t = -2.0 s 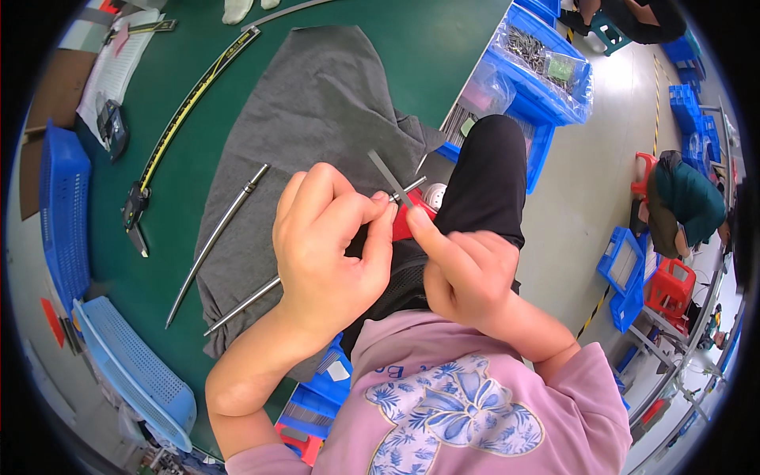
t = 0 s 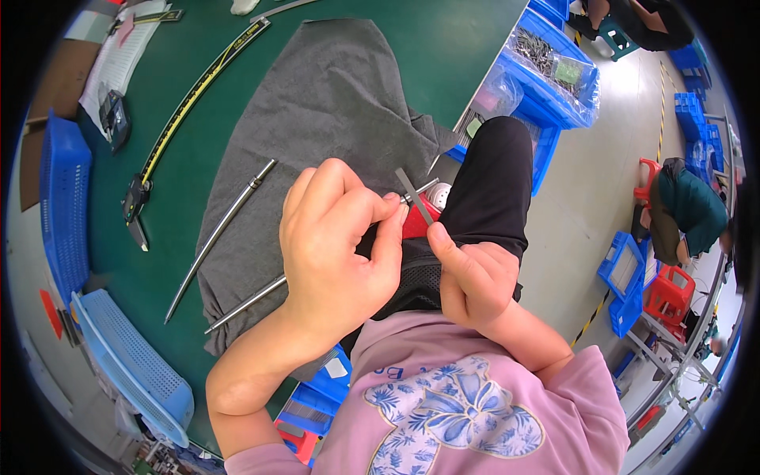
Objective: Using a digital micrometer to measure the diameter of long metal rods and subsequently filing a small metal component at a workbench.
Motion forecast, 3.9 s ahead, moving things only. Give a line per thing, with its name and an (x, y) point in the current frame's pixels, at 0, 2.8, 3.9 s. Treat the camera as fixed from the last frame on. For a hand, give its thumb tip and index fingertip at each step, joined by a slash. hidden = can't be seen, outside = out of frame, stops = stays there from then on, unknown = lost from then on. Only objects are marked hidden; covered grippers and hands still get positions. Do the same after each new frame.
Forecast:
flat metal hand file: (417, 198) (406, 181) (419, 188)

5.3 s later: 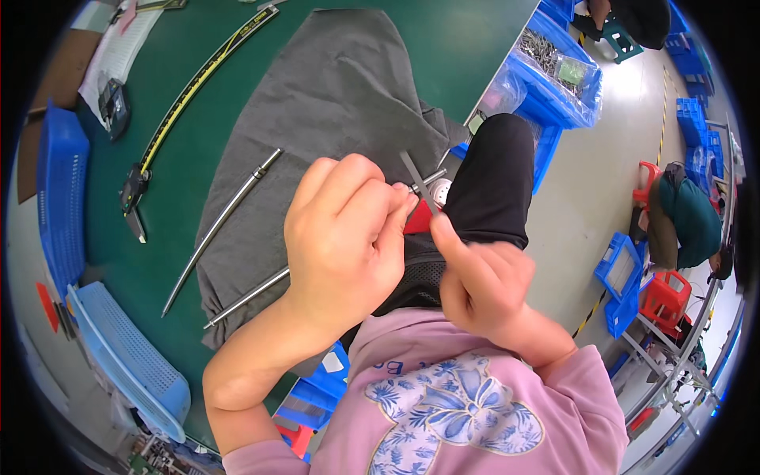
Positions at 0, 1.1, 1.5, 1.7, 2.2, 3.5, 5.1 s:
flat metal hand file: (420, 185) (410, 173) (468, 228) (444, 227) (425, 221) (406, 183) (402, 170)
right hand: (467, 261)/(444, 219) (464, 260)/(440, 217) (494, 289)/(484, 258) (485, 283)/(470, 255) (469, 277)/(454, 244) (458, 264)/(433, 218) (460, 261)/(435, 210)

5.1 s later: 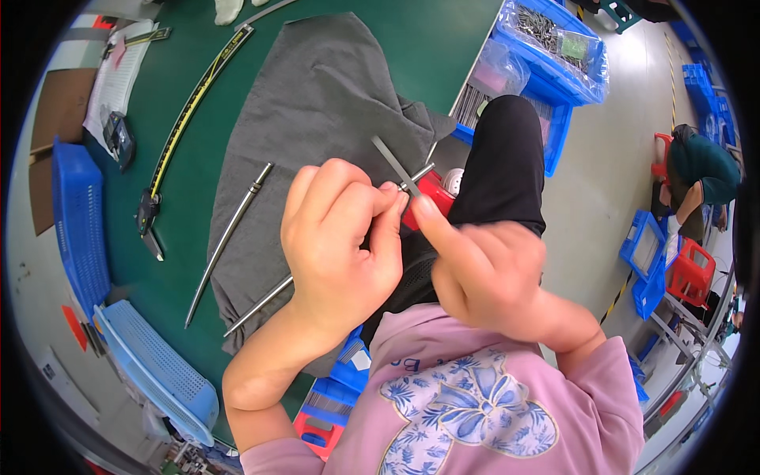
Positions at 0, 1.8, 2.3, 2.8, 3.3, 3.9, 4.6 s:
flat metal hand file: (398, 169) (413, 198) (395, 171) (417, 194) (396, 168) (420, 202) (441, 228)
right hand: (467, 254)/(433, 206) (473, 270)/(441, 224) (462, 250)/(430, 203) (478, 271)/(446, 220) (455, 255)/(430, 201) (477, 273)/(448, 227) (495, 288)/(477, 257)

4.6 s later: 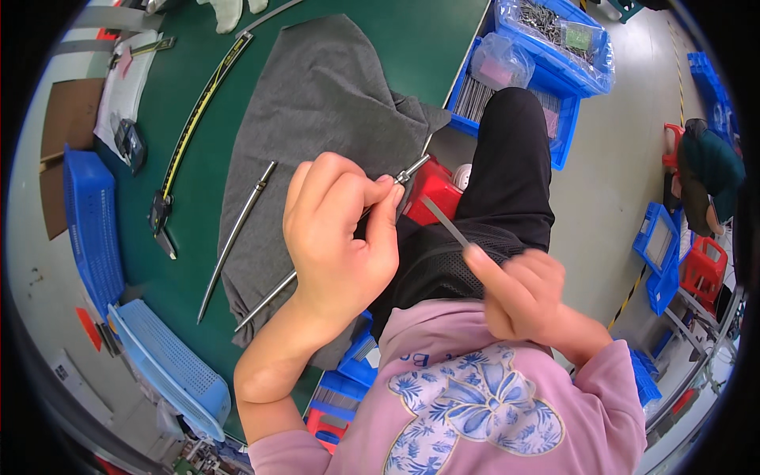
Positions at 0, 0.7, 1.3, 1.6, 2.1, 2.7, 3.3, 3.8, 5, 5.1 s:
long steel rod with collar: (289, 279) (284, 285) (283, 283) (283, 282) (286, 279) (286, 280) (287, 280) hidden (276, 285) (275, 287)
flat metal hand file: (446, 222) (447, 196) (391, 171) (385, 165) (387, 165) (387, 160) (393, 166) (395, 169) (436, 107) (440, 112)
left hand: (388, 190)/(379, 199) (386, 209)/(378, 206) (387, 201)/(383, 199) stops
right hand: (503, 282)/(483, 250) (472, 235)/(467, 212) (425, 215)/(430, 209) (422, 207)/(430, 204) (417, 213)/(433, 224) (416, 211)/(432, 224) (414, 208)/(430, 221) (417, 210)/(433, 222) (424, 170)/(432, 154) (424, 173)/(431, 159)

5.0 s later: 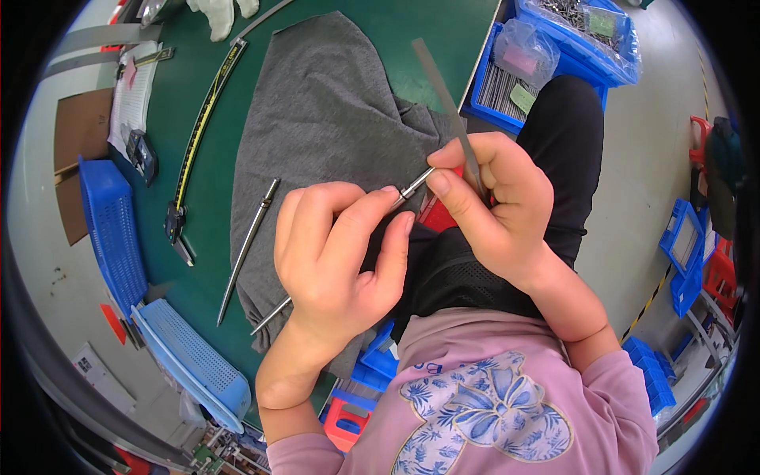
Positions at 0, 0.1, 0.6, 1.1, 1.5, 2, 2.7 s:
long steel rod with collar: (284, 303) (284, 304) (286, 302) (286, 298) (295, 295) stops
flat metal hand file: (450, 109) (455, 114) (448, 156) (412, 177) (420, 178) (432, 175) (434, 162)
left hand: (391, 208)/(389, 197) (393, 213)/(392, 200) (396, 217)/(400, 195) (401, 214)/(401, 194) (407, 211)/(405, 211) (409, 211)/(405, 214) (410, 203)/(403, 212)
right hand: (438, 179)/(446, 161) (438, 182)/(445, 167) (464, 207)/(465, 209) (445, 223)/(444, 221) (442, 221)/(444, 217) (453, 220)/(458, 228) (454, 212)/(460, 219)

